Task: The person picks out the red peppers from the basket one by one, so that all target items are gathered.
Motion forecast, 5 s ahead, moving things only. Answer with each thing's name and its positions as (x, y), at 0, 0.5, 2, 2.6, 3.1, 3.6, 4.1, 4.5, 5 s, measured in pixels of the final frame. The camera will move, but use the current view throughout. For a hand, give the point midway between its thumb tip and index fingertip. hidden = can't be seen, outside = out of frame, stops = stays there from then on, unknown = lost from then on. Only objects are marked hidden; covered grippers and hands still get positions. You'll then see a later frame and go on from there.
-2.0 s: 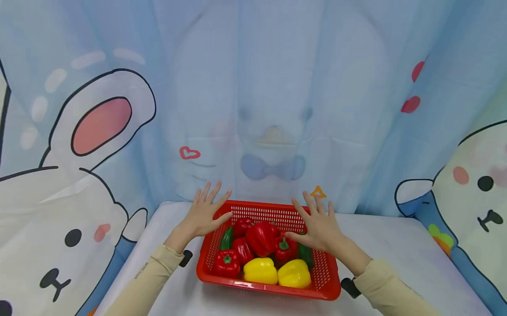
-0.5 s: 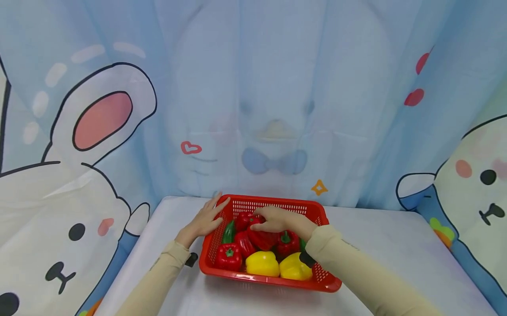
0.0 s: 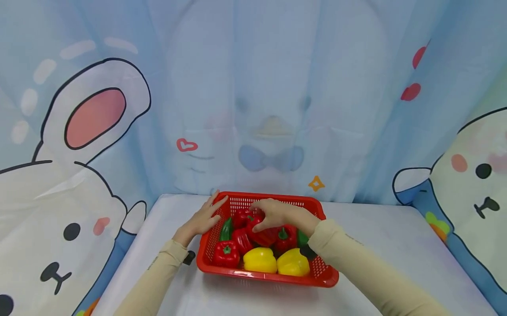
red bell pepper: (264, 230) (271, 206) (343, 205) (351, 216) stops
right hand: (265, 218) (279, 201) (353, 199) (362, 211) (363, 211) (363, 211) (359, 203) (337, 197) (302, 205)

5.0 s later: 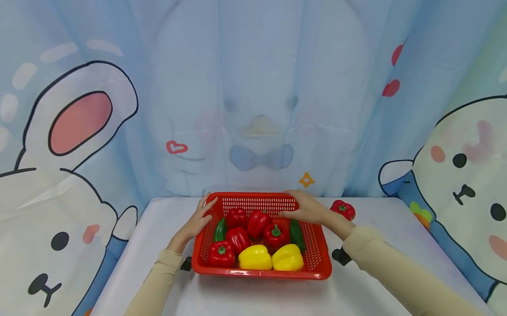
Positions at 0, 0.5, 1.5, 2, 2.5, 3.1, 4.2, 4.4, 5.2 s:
red bell pepper: (276, 234) (276, 234) (275, 235) (275, 235) (274, 232) (286, 212) (360, 200) (369, 204) (373, 219)
right hand: (294, 202) (285, 219) (285, 231) (285, 233) (286, 231) (297, 209) (373, 197) (383, 200) (387, 215)

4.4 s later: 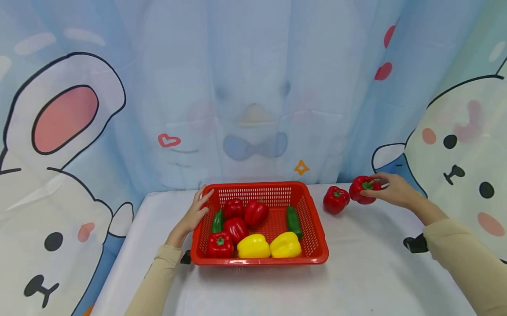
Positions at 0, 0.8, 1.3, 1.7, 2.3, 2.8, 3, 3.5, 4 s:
red bell pepper: (364, 190) (368, 205) (365, 209) (360, 209) stops
right hand: (377, 186) (381, 200) (378, 204) (373, 204) (373, 203) (371, 195) (366, 191) (345, 187) (319, 184)

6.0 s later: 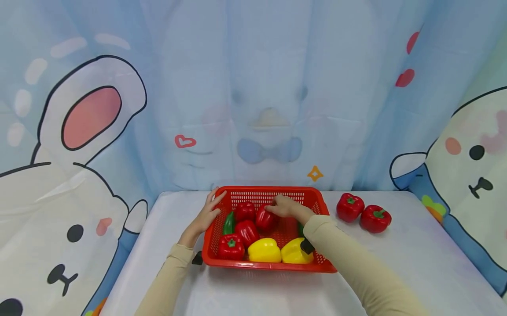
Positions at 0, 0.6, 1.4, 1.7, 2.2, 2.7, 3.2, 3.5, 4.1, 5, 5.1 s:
red bell pepper: (266, 218) (267, 221) (271, 220) (278, 215) (291, 212) (307, 206) (331, 202) (348, 209) (356, 228) (361, 230) (362, 230)
right hand: (282, 206) (279, 206) (281, 209) (288, 205) (300, 205) (315, 199) (342, 196) (360, 203) (366, 223) (371, 229) (372, 229)

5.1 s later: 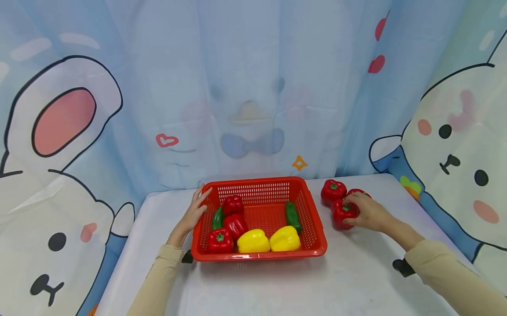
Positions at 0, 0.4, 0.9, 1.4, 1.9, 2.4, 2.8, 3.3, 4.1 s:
right hand: (355, 212) (355, 211) (353, 207) (333, 189) (285, 189) (252, 192) (247, 192) (245, 196) (245, 200)

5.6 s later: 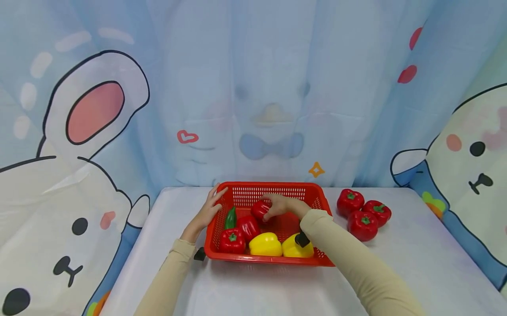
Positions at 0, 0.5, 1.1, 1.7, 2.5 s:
red bell pepper: (261, 210) (262, 211) (264, 210) (271, 207) (287, 203)
right hand: (275, 207) (272, 206) (275, 206) (281, 203) (299, 201)

